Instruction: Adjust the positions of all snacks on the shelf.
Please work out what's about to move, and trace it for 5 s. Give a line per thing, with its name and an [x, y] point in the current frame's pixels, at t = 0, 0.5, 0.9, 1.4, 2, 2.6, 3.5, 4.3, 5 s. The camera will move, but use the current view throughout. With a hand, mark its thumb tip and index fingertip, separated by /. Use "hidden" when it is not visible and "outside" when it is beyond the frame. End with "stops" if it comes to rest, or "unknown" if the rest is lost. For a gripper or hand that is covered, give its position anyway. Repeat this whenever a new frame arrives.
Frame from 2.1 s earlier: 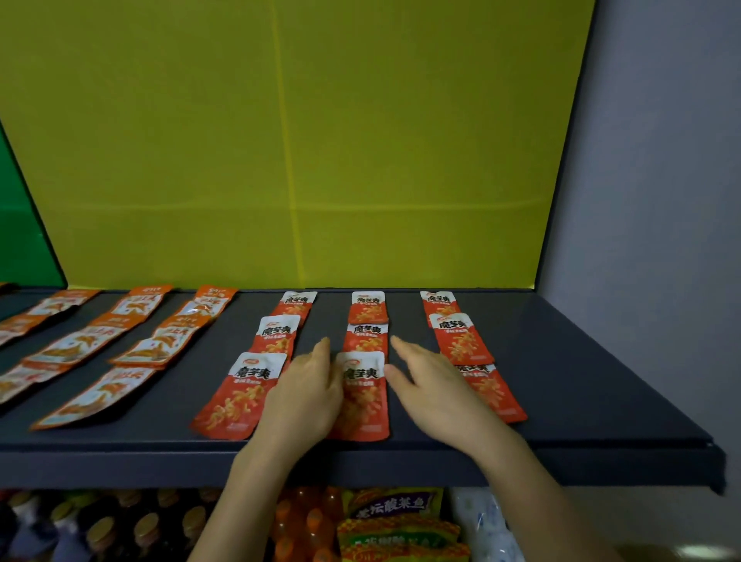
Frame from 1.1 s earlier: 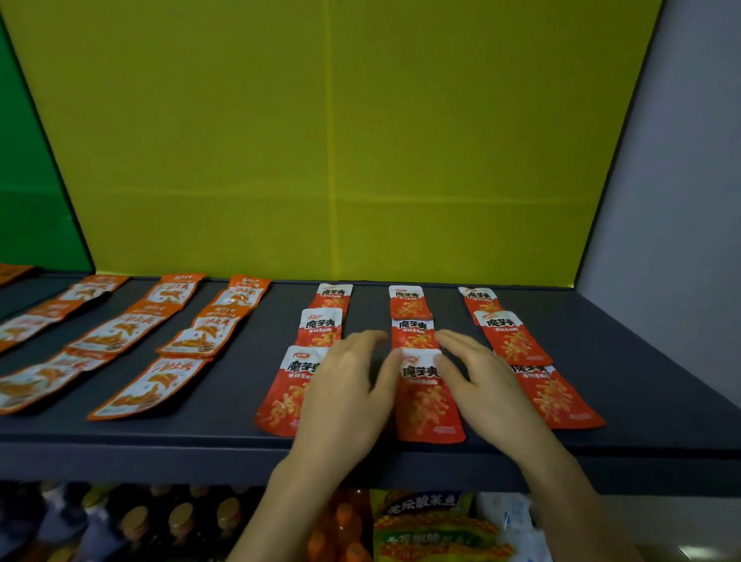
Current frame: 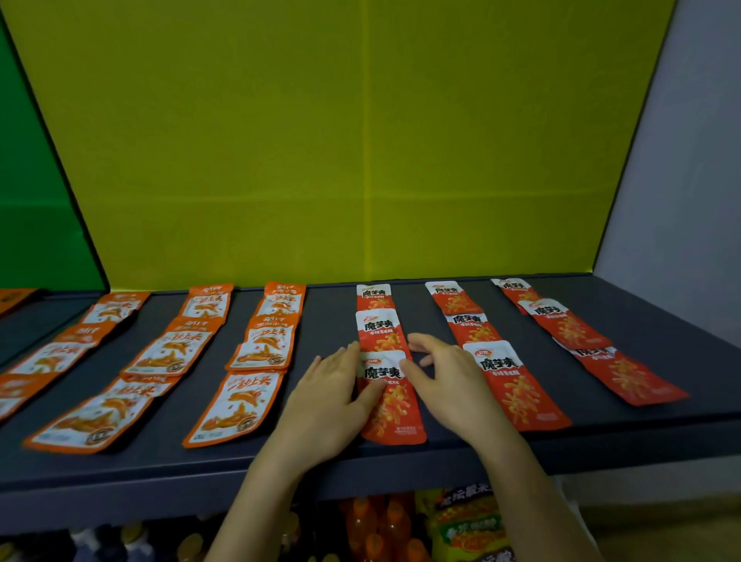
red konjac snack packet: [390, 397] [395, 392] [395, 393] [402, 387] stops
small orange and white snack packet: [171, 349] [171, 349] [171, 349] [171, 349] [171, 349] [171, 349] [156, 351] [140, 351] [168, 344]
left hand: [384, 368]/[364, 322] [390, 367]/[372, 327] [379, 354]/[379, 323] [247, 364]/[249, 348] [242, 370]/[243, 365] [261, 342]/[252, 330] [108, 358]/[115, 362] [118, 380]/[123, 346] [161, 333]/[161, 328]
right hand: [399, 350]/[400, 323] [398, 355]/[400, 322] [398, 349]/[386, 315] [268, 366]/[271, 342] [259, 370]/[266, 339] [265, 335]/[269, 329] [140, 346]/[168, 317] [149, 367]/[176, 345] [182, 332]/[215, 313]

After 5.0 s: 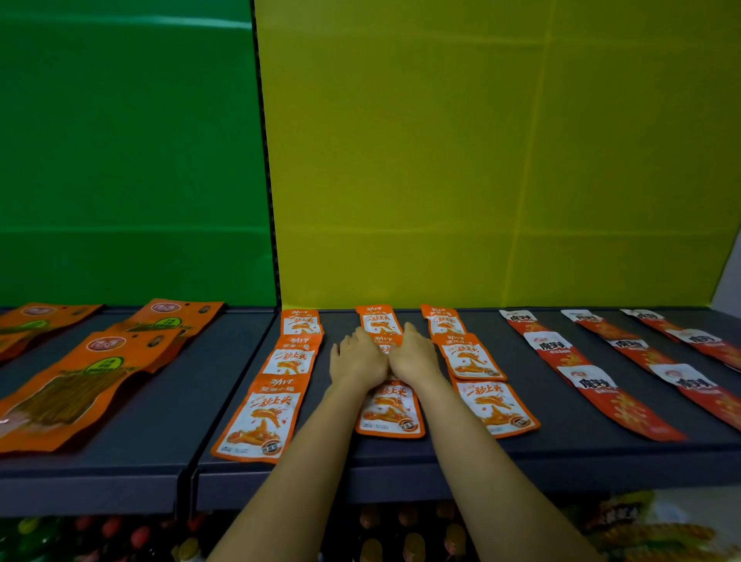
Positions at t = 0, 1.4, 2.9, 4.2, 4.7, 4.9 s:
large orange spicy strip bag: [79, 388] [79, 388] [79, 388] [138, 396] [114, 393] [131, 387]
left hand: [375, 344]/[361, 340] [274, 341]/[275, 341] [272, 412]/[260, 363] [80, 370]/[82, 365] outside outside
right hand: [394, 344]/[407, 329] [303, 349]/[326, 322] [367, 401]/[376, 369] [116, 362]/[154, 340] [68, 337]/[105, 307] outside/[8, 317]

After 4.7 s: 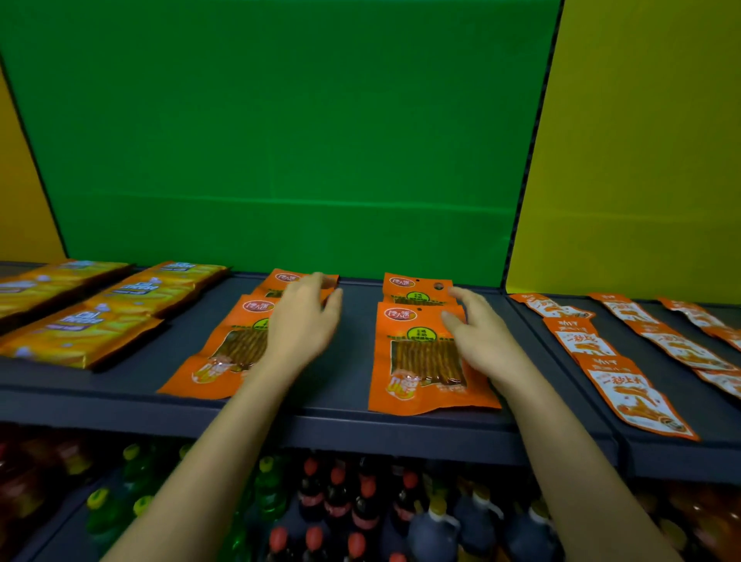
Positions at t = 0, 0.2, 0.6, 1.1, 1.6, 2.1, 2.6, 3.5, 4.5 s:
large orange spicy strip bag: [426, 359] [443, 351] stops
large orange spicy strip bag: [235, 348] [261, 346] [266, 350] [261, 350] [251, 347] stops
yellow Cal Cheese wafer pack: [81, 336] [81, 336] [81, 336] [81, 336] [81, 336] [84, 339] [67, 338] [41, 335] [41, 335]
yellow Cal Cheese wafer pack: [145, 295] [145, 295] [145, 295] [145, 295] [145, 295] [145, 295] [119, 294] [84, 294] [84, 294]
yellow Cal Cheese wafer pack: [25, 292] [25, 292] [25, 292] [25, 292] [25, 292] [25, 292] [25, 292] [30, 297] [58, 295]
left hand: [337, 285]/[329, 277] [260, 291]/[254, 283] [231, 318]/[231, 304] [239, 321]/[243, 309] [118, 273]/[128, 268] [75, 294]/[84, 284] [71, 306]/[87, 294] outside/[3, 254] outside
right hand: [440, 306]/[445, 280] [356, 307]/[364, 283] [290, 321]/[319, 306] [291, 324]/[310, 308] [223, 299]/[238, 272] [116, 300]/[166, 289] [107, 292]/[140, 281] [43, 287]/[80, 264] outside/[15, 284]

